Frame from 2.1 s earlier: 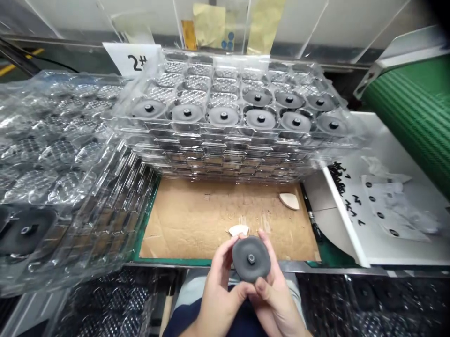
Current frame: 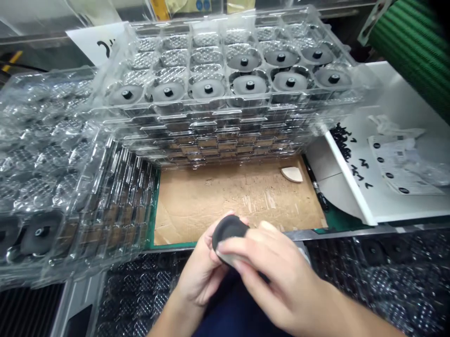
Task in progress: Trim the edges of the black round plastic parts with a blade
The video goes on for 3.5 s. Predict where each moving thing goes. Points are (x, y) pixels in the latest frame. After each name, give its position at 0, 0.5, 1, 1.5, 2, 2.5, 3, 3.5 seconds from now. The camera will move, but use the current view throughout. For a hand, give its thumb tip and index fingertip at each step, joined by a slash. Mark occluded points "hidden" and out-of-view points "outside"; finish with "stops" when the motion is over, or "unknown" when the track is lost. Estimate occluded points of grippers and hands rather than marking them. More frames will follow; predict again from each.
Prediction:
black round plastic disc: (229, 235) (241, 252) (230, 250) (210, 223) (220, 239) (225, 231) (230, 226) (220, 216)
cream wedge-shaped pad: (231, 257) (236, 221) (212, 221) (247, 222) (212, 228) (233, 238) (247, 233) (256, 199)
left hand: (237, 245)/(237, 217) (251, 257)/(245, 236) (228, 243)/(240, 224) (194, 227)/(212, 209) (215, 231)/(221, 213) (231, 239)/(229, 214) (231, 239)/(221, 203) (209, 223)/(207, 195)
right hand: (243, 254)/(224, 246) (241, 224)/(221, 227) (228, 225)/(208, 220) (246, 231)/(244, 215) (230, 225)/(219, 218) (228, 241)/(212, 245) (258, 234)/(240, 225) (256, 202)/(248, 199)

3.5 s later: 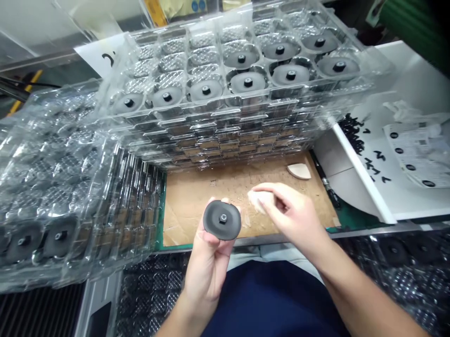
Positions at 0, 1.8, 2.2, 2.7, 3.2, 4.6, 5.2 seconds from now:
black round plastic disc: (222, 219) (247, 264) (235, 234) (231, 237) (238, 236) hidden hidden
cream wedge-shaped pad: (259, 200) (227, 234) (264, 228) (225, 224) (260, 247) (219, 267) (220, 225)
left hand: (211, 227)/(210, 198) (246, 255)/(253, 240) (218, 237)/(239, 216) (231, 231)/(233, 210) (240, 245)/(235, 211) unknown
right hand: (259, 203)/(251, 201) (245, 233)/(224, 234) (258, 226)/(255, 221) (246, 220)/(232, 209) (259, 250)/(245, 246) (261, 270)/(229, 275) (248, 225)/(225, 227)

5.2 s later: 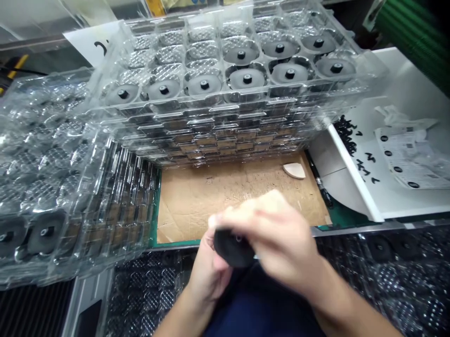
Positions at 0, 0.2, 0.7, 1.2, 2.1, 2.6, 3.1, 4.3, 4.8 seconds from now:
black round plastic disc: hidden (213, 224) (211, 220) (226, 243) (256, 241) (245, 241) (235, 242) (231, 240) (244, 246)
cream wedge-shaped pad: (217, 222) (247, 215) (202, 239) (245, 245) (287, 217) (273, 221) (223, 215) (246, 231) (220, 222)
right hand: (244, 222)/(222, 223) (247, 211)/(240, 209) (210, 238)/(195, 233) (252, 247)/(234, 245) (300, 231)/(286, 218) (274, 224)/(251, 220) (253, 227)/(227, 221) (254, 234)/(235, 231) (245, 216)/(225, 215)

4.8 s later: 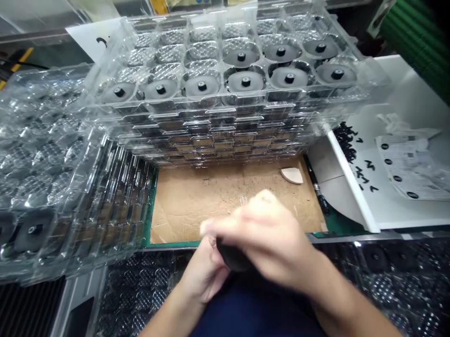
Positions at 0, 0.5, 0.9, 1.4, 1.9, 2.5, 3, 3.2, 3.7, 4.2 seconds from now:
black round plastic disc: (233, 254) (229, 219) (224, 238) (218, 261) (183, 280) (198, 262) (176, 290) (184, 280) hidden hidden
cream wedge-shaped pad: (210, 228) (251, 204) (212, 220) (236, 225) (242, 228) (211, 230) (211, 230) (211, 230) (225, 226) (228, 224)
left hand: (225, 241)/(241, 221) (219, 222)/(230, 204) (220, 234)/(227, 220) (203, 270)/(228, 230) (158, 298)/(200, 241) (204, 287)/(133, 254) (185, 326)/(168, 232) (190, 310)/(194, 240) (146, 276)/(147, 270) (137, 268)/(129, 266)
right hand: (235, 223)/(215, 221) (250, 206)/(241, 202) (219, 226)/(205, 224) (250, 222)/(230, 218) (242, 229)/(235, 220) (223, 242)/(219, 228) (181, 299)/(177, 282) (189, 287)/(194, 272) (216, 241)/(221, 222) (222, 231)/(225, 218)

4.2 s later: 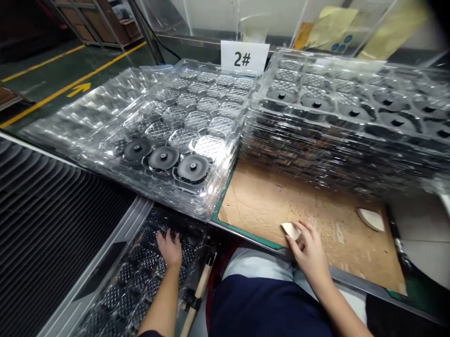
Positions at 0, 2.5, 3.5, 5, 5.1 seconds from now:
black round plastic disc: hidden (396, 270) (372, 230) (381, 239) (382, 242)
cream wedge-shaped pad: (291, 231) (412, 245) (413, 229) (417, 231) (426, 255)
right hand: (290, 235)/(291, 224) (442, 289)/(361, 244) (391, 257)/(380, 239) (405, 262)/(393, 248) (404, 262)/(392, 248)

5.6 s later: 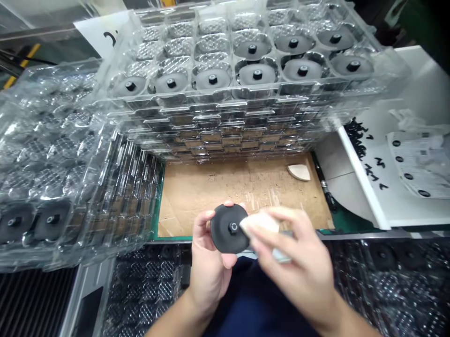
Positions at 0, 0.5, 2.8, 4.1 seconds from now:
black round plastic disc: (230, 227) (231, 228) hidden (234, 218)
cream wedge-shaped pad: (259, 226) (262, 218) (236, 239) (226, 233)
right hand: (259, 246)/(245, 234) (256, 248)/(243, 235) (255, 234)/(231, 237) (240, 237)/(221, 227)

